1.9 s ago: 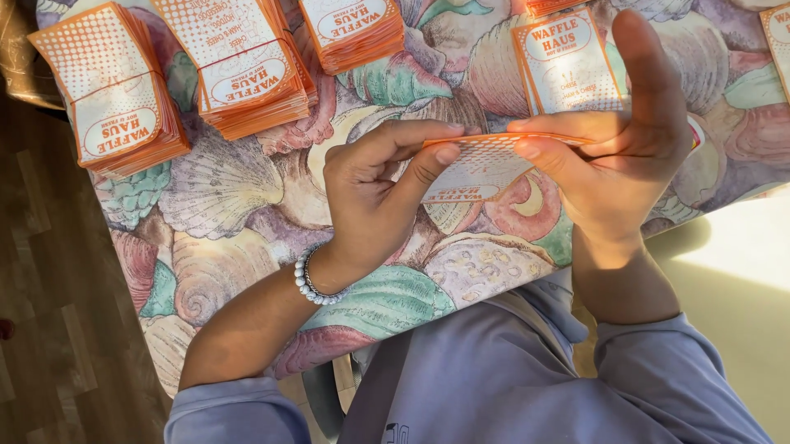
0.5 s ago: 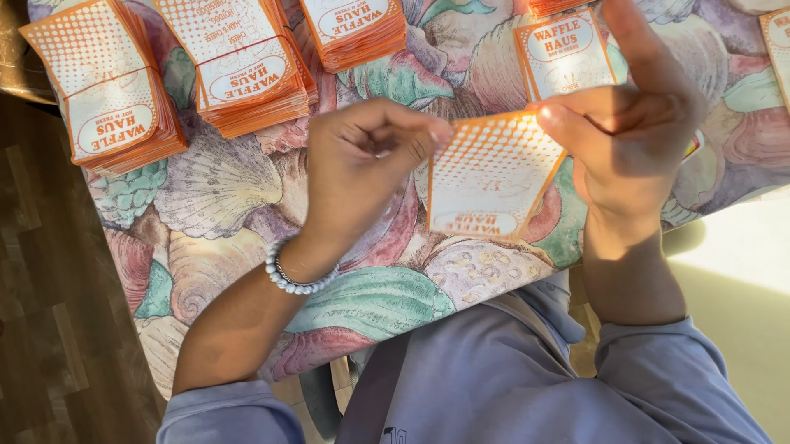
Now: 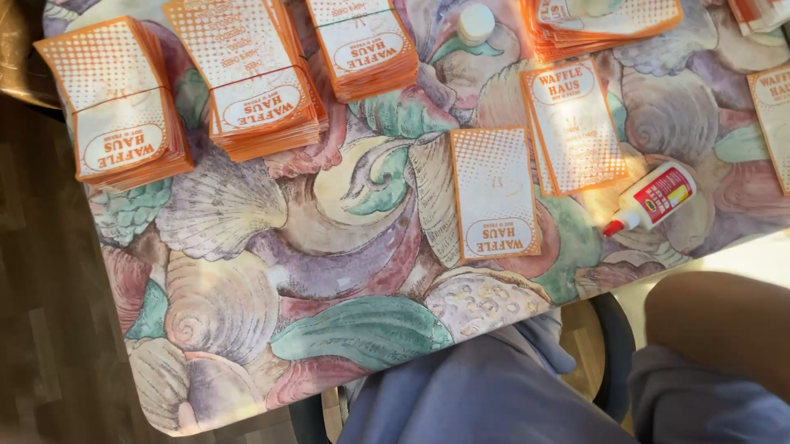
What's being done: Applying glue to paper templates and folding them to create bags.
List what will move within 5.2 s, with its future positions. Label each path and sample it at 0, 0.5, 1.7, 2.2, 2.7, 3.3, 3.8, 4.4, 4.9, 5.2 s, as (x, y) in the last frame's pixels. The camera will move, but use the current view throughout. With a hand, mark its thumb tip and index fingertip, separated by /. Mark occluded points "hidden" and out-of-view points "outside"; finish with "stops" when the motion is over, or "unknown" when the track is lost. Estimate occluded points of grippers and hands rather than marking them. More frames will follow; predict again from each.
orange and white Waffle Haus paper bag: (494, 192) (494, 192) (513, 207) (518, 212) (534, 238) (534, 264) (536, 260) (579, 227) (591, 227) (592, 232)
left hand: (343, 84)/(337, 48) (259, 94)/(257, 77) (464, 191)/(490, 172) (475, 153)/(482, 123) (482, 189)/(478, 161) (495, 205)/(509, 180) (498, 206)/(498, 188) (460, 183)/(460, 169) (450, 175)/(446, 164) (456, 182)/(453, 170)

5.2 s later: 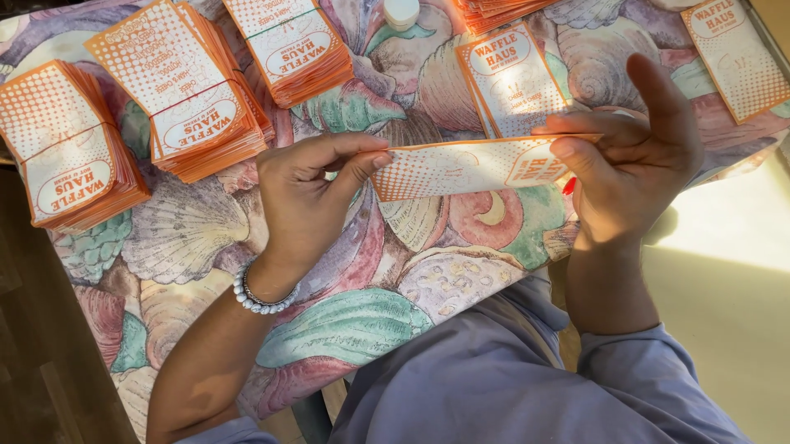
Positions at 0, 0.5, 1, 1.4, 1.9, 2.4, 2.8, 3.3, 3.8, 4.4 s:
orange and white Waffle Haus paper bag: (474, 166) (473, 182) (437, 205) (424, 209) (422, 213) (433, 202) (476, 243) (709, 76) (728, 55) (735, 78)
left hand: (386, 154)/(380, 143) (388, 163)/(383, 154) (402, 251)/(401, 205) (403, 262)/(398, 208) (391, 264)/(389, 214) (408, 271)/(403, 220) (469, 374)/(477, 318) (456, 323)/(466, 288) (453, 318)/(468, 288) (497, 203)/(511, 162)
right hand: (560, 135)/(638, 69) (560, 126)/(638, 58) (460, 155)/(452, 137) (430, 190)/(417, 182) (441, 183)/(430, 182) (521, 184)/(510, 162) (517, 280)/(542, 239) (758, 81)/(746, 62) (690, 83)/(720, 48) (572, 108)/(600, 77)

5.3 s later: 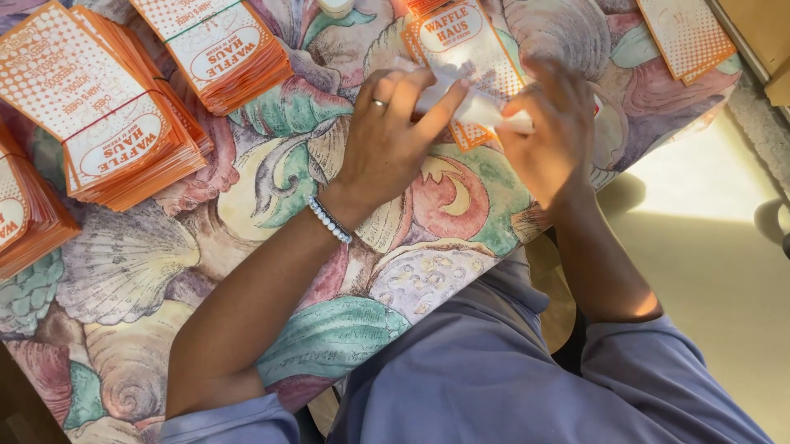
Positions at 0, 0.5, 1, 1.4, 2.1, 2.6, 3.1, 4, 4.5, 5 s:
orange and white Waffle Haus paper bag: (467, 104) (467, 111) (435, 123) (432, 122) (430, 134) stops
white glue bottle with red nozzle: (560, 122) (560, 122) (560, 122) (550, 115) (547, 211) (508, 204) (511, 212) (517, 201) (509, 211) (549, 173)
left hand: (440, 108)/(453, 85) (408, 104)/(441, 83) (371, 179)/(377, 174) (431, 210)/(452, 163) (422, 238)/(449, 181) stops
right hand: (509, 112)/(516, 112) (535, 125)/(533, 109) (520, 101)/(530, 75) (545, 125)/(606, 67) (523, 203)/(550, 170) (472, 210)/(495, 186) (475, 213)/(499, 193) (491, 190)/(514, 175) (487, 198)/(514, 180) (530, 168)/(540, 155)

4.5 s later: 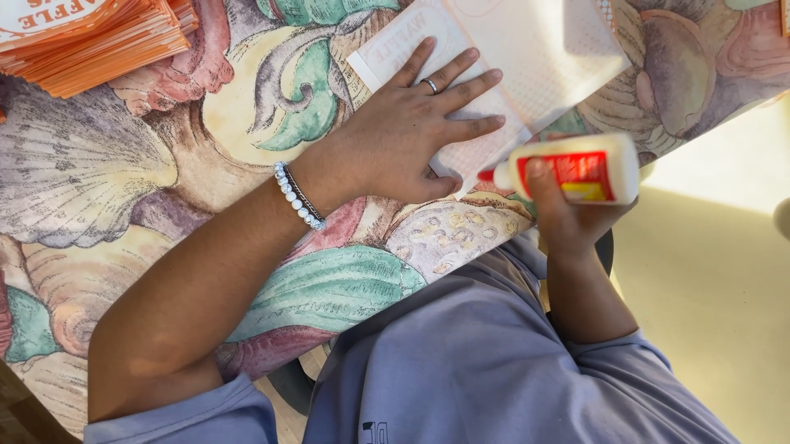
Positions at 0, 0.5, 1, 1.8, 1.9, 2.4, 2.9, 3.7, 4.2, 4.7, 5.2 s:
orange and white Waffle Haus paper bag: (489, 64) (490, 65) (482, 75) (441, 104) (439, 100) (431, 106) (430, 105) (431, 96) (431, 96) (429, 100) (451, 116)
white glue bottle with red nozzle: (568, 171) (631, 132) (662, 134) (545, 202) (539, 203) (514, 229) (541, 216) (576, 179) (655, 126) (649, 124) (667, 72)
left hand: (455, 187)/(502, 120) (454, 186)/(504, 120) (477, 195)/(509, 122) (480, 166)/(497, 103) (462, 194)/(490, 133) (447, 209)/(473, 154) (446, 210)/(473, 155) (445, 210)/(474, 156) (446, 210)/(476, 154) (446, 212)/(475, 156) (417, 217)/(447, 202)
right hand: (542, 151)/(581, 134) (603, 122)/(622, 107) (645, 121)/(703, 110) (514, 194)/(534, 171) (500, 201)/(519, 178) (480, 217)/(503, 202) (511, 201)/(541, 180) (564, 160)/(594, 151) (629, 117)/(671, 124) (631, 104)/(650, 97) (656, 58)/(751, 21)

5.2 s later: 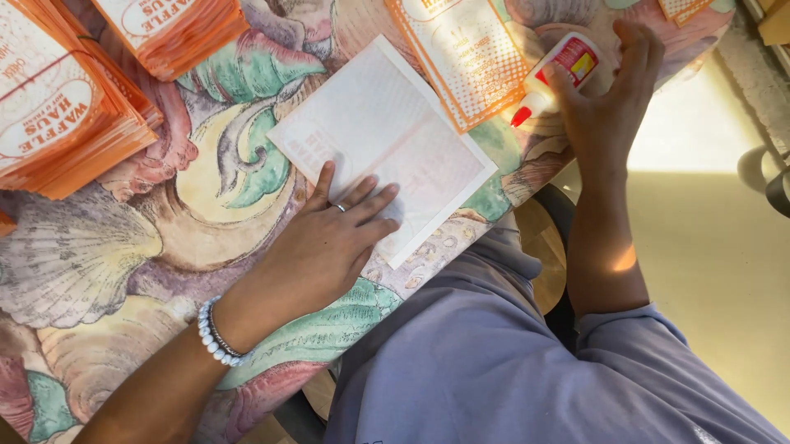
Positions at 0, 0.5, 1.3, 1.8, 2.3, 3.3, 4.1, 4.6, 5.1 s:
orange and white Waffle Haus paper bag: (383, 150) (362, 200) (366, 199) (312, 186) (335, 238) (436, 148) (461, 127) (444, 136) (455, 138)
left hand: (373, 242)/(398, 224) (347, 264)/(365, 225) (379, 282)/(367, 233) (187, 134)/(278, 165) (328, 141)/(350, 174) (388, 143)/(380, 144) (417, 103)/(414, 92) (395, 93)/(392, 76) (396, 97)/(396, 87)
right hand: (555, 65)/(614, 23) (344, 188)/(310, 108) (359, 168)/(345, 121) (337, 185)/(326, 178) (382, 194)/(360, 195) (543, 157)/outside (516, 66)/outside (506, 75)/outside (517, 82)/outside

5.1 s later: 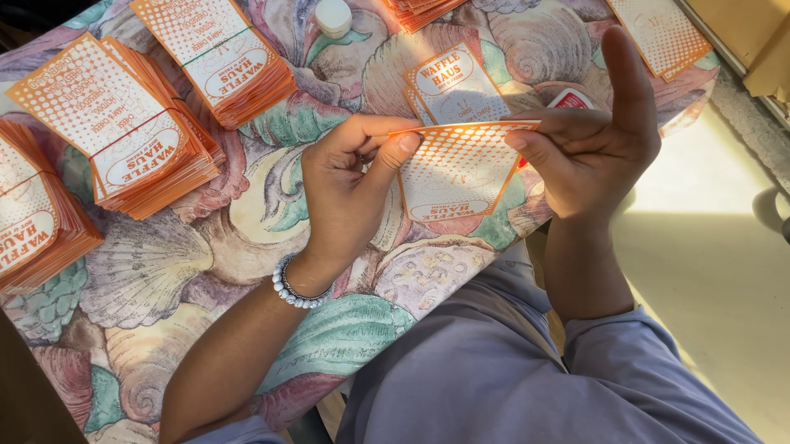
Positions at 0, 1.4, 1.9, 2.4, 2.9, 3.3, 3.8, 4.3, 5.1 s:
orange and white Waffle Haus paper bag: (459, 169) (439, 188) (450, 173) (456, 168) (458, 160) (438, 183) (368, 236) (374, 232) (431, 227)
left hand: (411, 136)/(411, 130) (418, 140)/(412, 138) (405, 149)/(389, 101) (399, 129)/(397, 129) (396, 129)/(393, 128) (370, 164)/(370, 165) (354, 289)/(347, 242) (333, 283)/(332, 243) (431, 363)/(437, 336)
right hand: (512, 126)/(592, 51) (426, 133)/(448, 137) (461, 188)/(471, 182) (517, 148)/(557, 87) (539, 132)/(578, 90) (502, 140)/(514, 121) (384, 204)/(366, 193) (423, 181)/(409, 163) (493, 268)/(489, 251)

